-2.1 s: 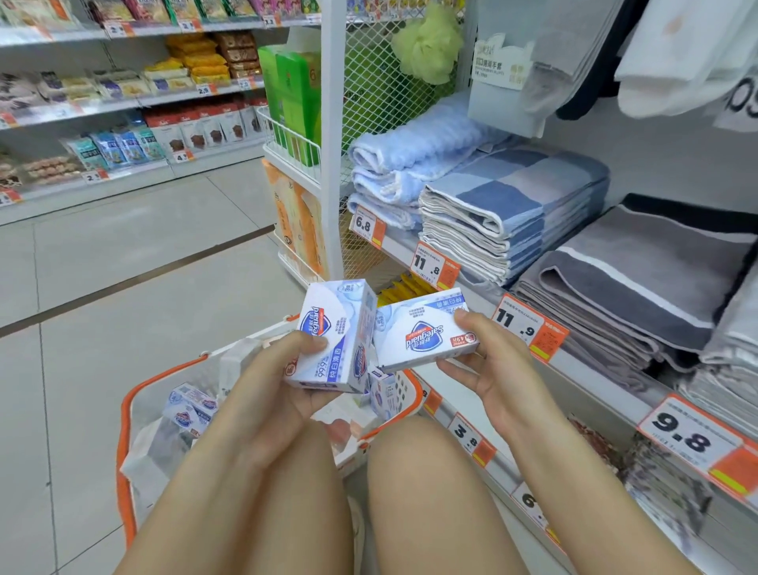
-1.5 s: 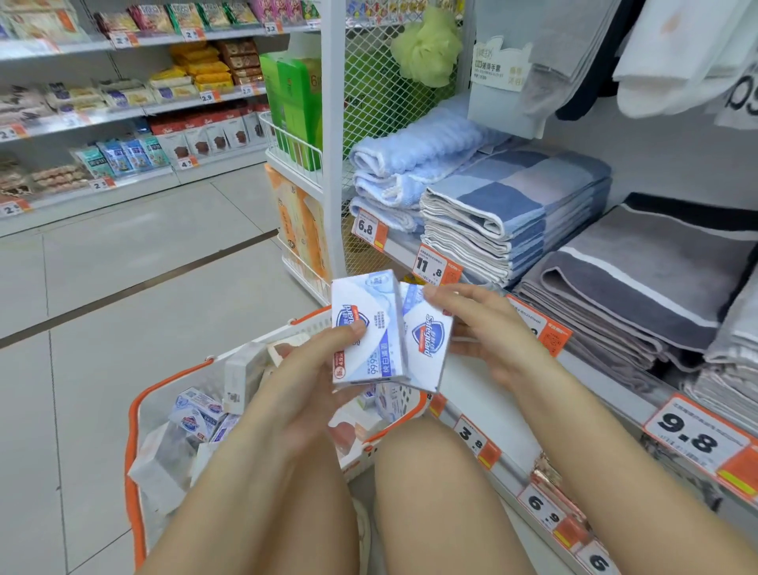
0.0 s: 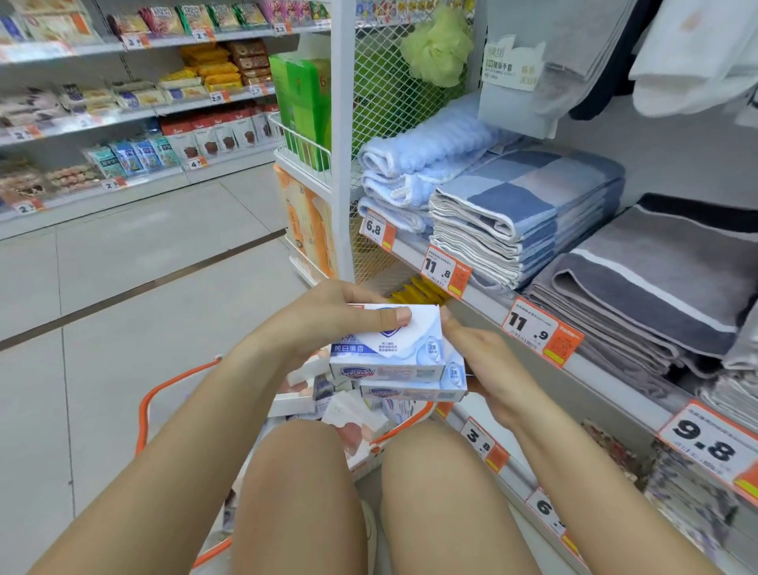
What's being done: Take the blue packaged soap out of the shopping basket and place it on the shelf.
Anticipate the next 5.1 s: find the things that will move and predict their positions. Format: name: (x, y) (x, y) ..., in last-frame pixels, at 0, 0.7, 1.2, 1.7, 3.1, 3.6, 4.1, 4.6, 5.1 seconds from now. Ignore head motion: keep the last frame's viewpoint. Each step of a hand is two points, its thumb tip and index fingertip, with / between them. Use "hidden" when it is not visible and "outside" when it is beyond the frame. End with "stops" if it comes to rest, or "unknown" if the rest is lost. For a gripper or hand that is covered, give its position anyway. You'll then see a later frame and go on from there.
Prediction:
blue and white Safeguard soap box: (387, 340) (429, 343) (468, 420) (457, 368) (437, 368) (443, 369) stops
blue and white Safeguard soap box: (420, 382) (423, 376) (481, 408) (468, 362) (448, 361) (456, 363) stops
blue and white Safeguard soap box: hidden hidden (322, 456) (322, 456) (322, 456) (322, 456) (316, 453) (308, 393) (313, 377)
blue and white Safeguard soap box: (395, 400) (395, 400) (395, 400) (395, 400) (395, 400) (395, 400) (390, 398) (399, 389) (410, 380)
left hand: (411, 318)/(406, 322) (421, 301)/(421, 292) (440, 338)/(429, 336) (412, 390)/(422, 357) (340, 345)/(342, 338) (312, 437)/(317, 423) (308, 452)/(309, 426) (296, 391)/(303, 396) (297, 373)/(307, 383)
right hand: (437, 307)/(415, 345) (473, 298)/(430, 326) (467, 413)/(470, 389) (454, 373)/(463, 340) (435, 359)/(432, 345) (391, 398)/(381, 366) (380, 400)/(387, 382) (409, 371)/(409, 367) (419, 365)/(415, 368)

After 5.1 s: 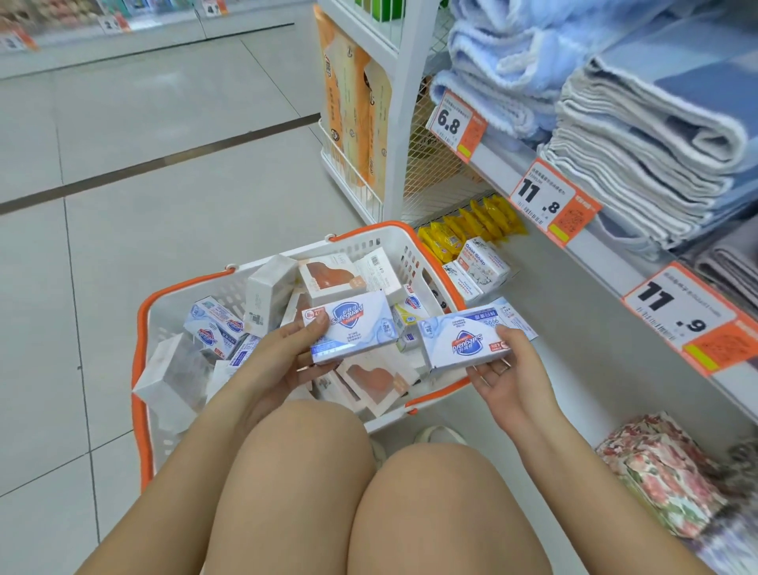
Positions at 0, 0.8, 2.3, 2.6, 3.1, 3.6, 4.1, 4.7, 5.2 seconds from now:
blue and white Safeguard soap box: (351, 326) (411, 305) (435, 330) (484, 306) (584, 379) (559, 297) (533, 299) (529, 294) (538, 305)
blue and white Safeguard soap box: (465, 338) (496, 302) (443, 283) (517, 315) (556, 393) (542, 306) (519, 305) (516, 302) (524, 312)
left hand: (330, 317)/(340, 328) (403, 267)/(402, 280) (417, 265)/(432, 271) (535, 299)/(514, 291) (553, 364)/(517, 342) (498, 338)/(476, 326) (501, 337)/(479, 327) (503, 337)/(485, 325) (500, 329)/(491, 304)
right hand: (490, 329)/(484, 331) (489, 268)/(471, 255) (507, 305)/(460, 261) (563, 339)/(505, 300) (573, 405)/(569, 362) (548, 317)/(565, 304) (517, 317)/(528, 292) (503, 305)/(506, 291) (503, 307)/(512, 288)

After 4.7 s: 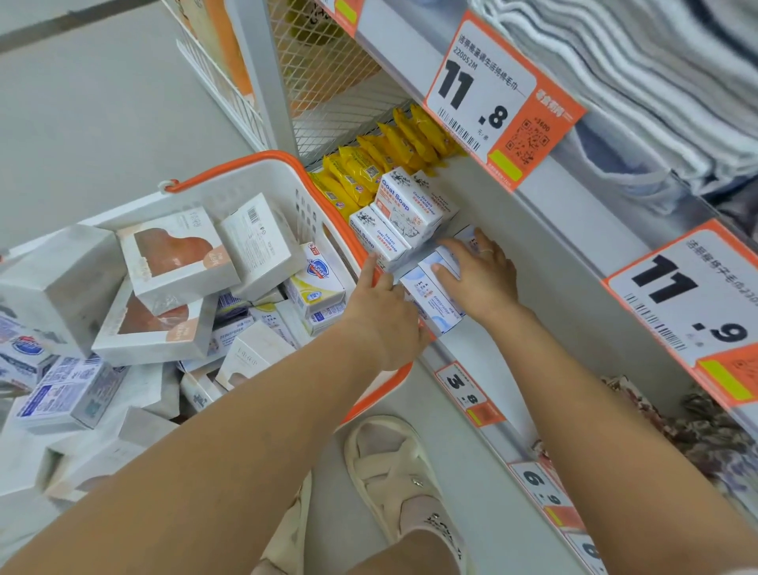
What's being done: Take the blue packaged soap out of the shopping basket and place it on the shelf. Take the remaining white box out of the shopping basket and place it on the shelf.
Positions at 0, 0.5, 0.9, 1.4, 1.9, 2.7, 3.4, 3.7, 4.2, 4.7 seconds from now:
blue and white Safeguard soap box: (471, 243) (483, 256) stops
blue and white Safeguard soap box: (456, 255) (466, 268) stops
white box with pink window: (178, 257) (178, 257) (178, 257) (175, 255) (169, 233) hidden outside outside outside outside
white box with pink window: (253, 357) (253, 357) (253, 357) (268, 369) (303, 332) outside outside outside outside outside
left hand: (433, 319)/(413, 297) (428, 312)/(418, 269) (159, 317)/(159, 279) (159, 261)/(165, 269) (157, 249)/(159, 250) unknown
right hand: (439, 261)/(442, 240) (437, 266)/(449, 238) (308, 312)/(295, 287) (265, 375)/(297, 356) (330, 330)/(332, 322) outside unknown

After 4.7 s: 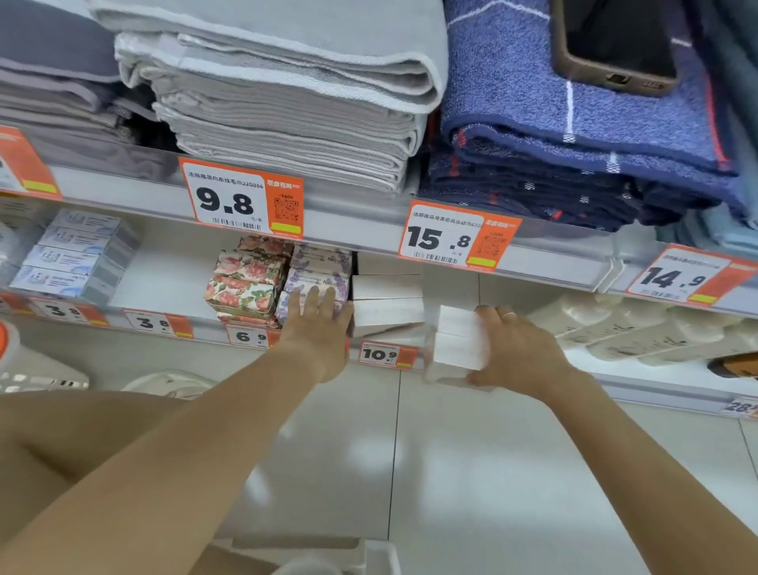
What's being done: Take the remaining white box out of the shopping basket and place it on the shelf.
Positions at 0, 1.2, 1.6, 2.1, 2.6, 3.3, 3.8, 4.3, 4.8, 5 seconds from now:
white box with pink window: (457, 356) (448, 321) (448, 338) (411, 408) (326, 432) (349, 412) (335, 411) (360, 400) (374, 361) (376, 356)
white box with pink window: (462, 322) (452, 293) (448, 302) (412, 363) (330, 386) (355, 368) (343, 366) (363, 362) (382, 326) (383, 321)
left hand: (345, 342)/(348, 294) (351, 353)/(357, 314) (393, 374)/(383, 286) (407, 427)/(399, 340) (316, 442)/(308, 373) (342, 427)/(335, 355) (329, 425)/(323, 359) (347, 422)/(356, 342) (352, 369)/(341, 310) (347, 360)/(336, 307)
right hand: (461, 375)/(477, 309) (457, 341)/(469, 285) (456, 356)/(459, 283) (411, 428)/(395, 347) (391, 251)/(399, 244) (394, 257)/(413, 241) (367, 317)/(413, 270) (364, 432)/(360, 336) (385, 381)/(391, 315) (386, 375)/(391, 311)

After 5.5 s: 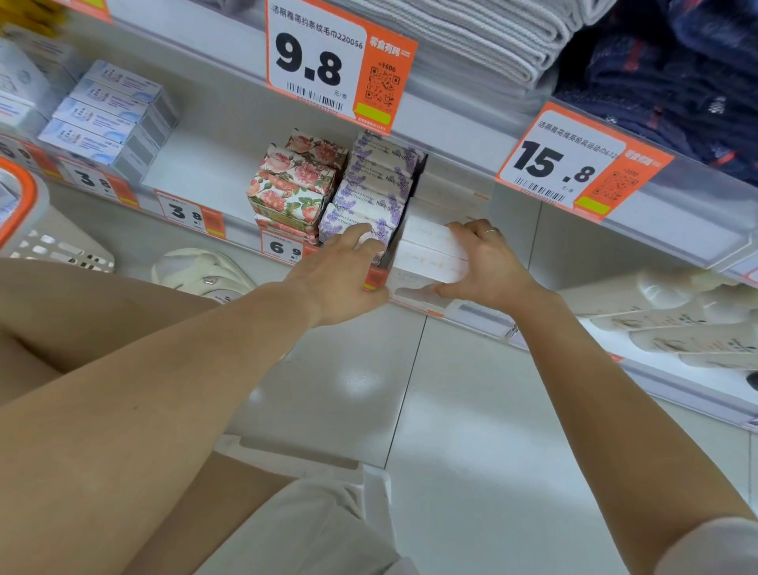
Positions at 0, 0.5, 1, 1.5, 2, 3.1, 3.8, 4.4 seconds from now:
white box with pink window: (429, 267) (432, 242) (424, 254) (430, 259) stops
white box with pink window: (434, 235) (439, 212) (429, 225) (438, 230) stops
left hand: (391, 286)/(382, 238) (387, 285)/(380, 246) (383, 284)/(378, 246) (351, 259)/(347, 218) (351, 259)/(343, 220) outside outside outside
right hand: (427, 292)/(445, 231) (422, 268)/(448, 208) (425, 274)/(450, 214) (496, 180)/(481, 184) (490, 188)/(475, 205) outside outside outside

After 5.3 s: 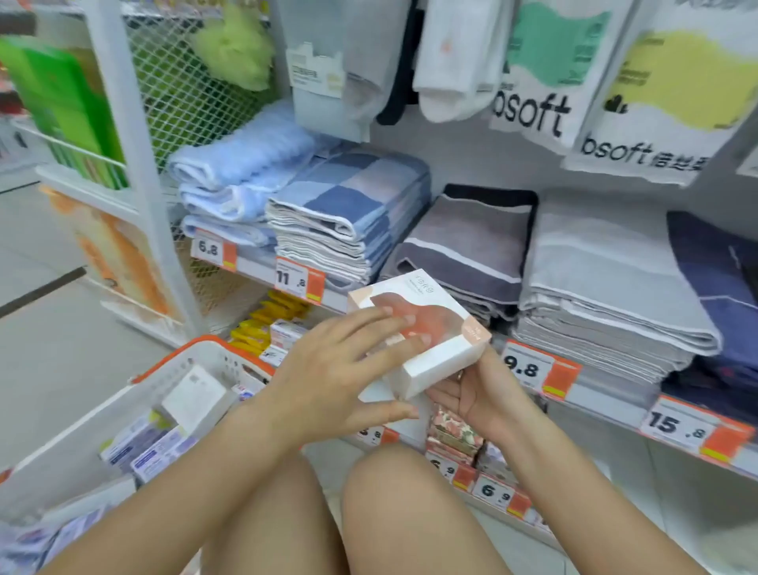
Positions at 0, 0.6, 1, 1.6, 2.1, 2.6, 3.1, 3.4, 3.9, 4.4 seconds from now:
white box with pink window: (419, 328) (499, 384) (570, 436) (684, 533) (629, 483) (626, 475) (641, 480) (641, 480) hidden hidden
white box with pink window: (436, 375) (520, 437) (585, 491) (706, 508) (634, 458) (629, 450) (640, 453) (640, 453) hidden hidden
left hand: (416, 394)/(421, 336) (476, 362)/(482, 387) unknown
right hand: (449, 327)/(421, 335) (567, 366)/(515, 383) (669, 426)/(570, 430) (688, 563)/(704, 518) (641, 505)/(645, 457) (638, 494)/(641, 457) (612, 509)/(604, 478) (444, 437)/(429, 427) (270, 427)/(258, 422) (222, 410)/(233, 392)

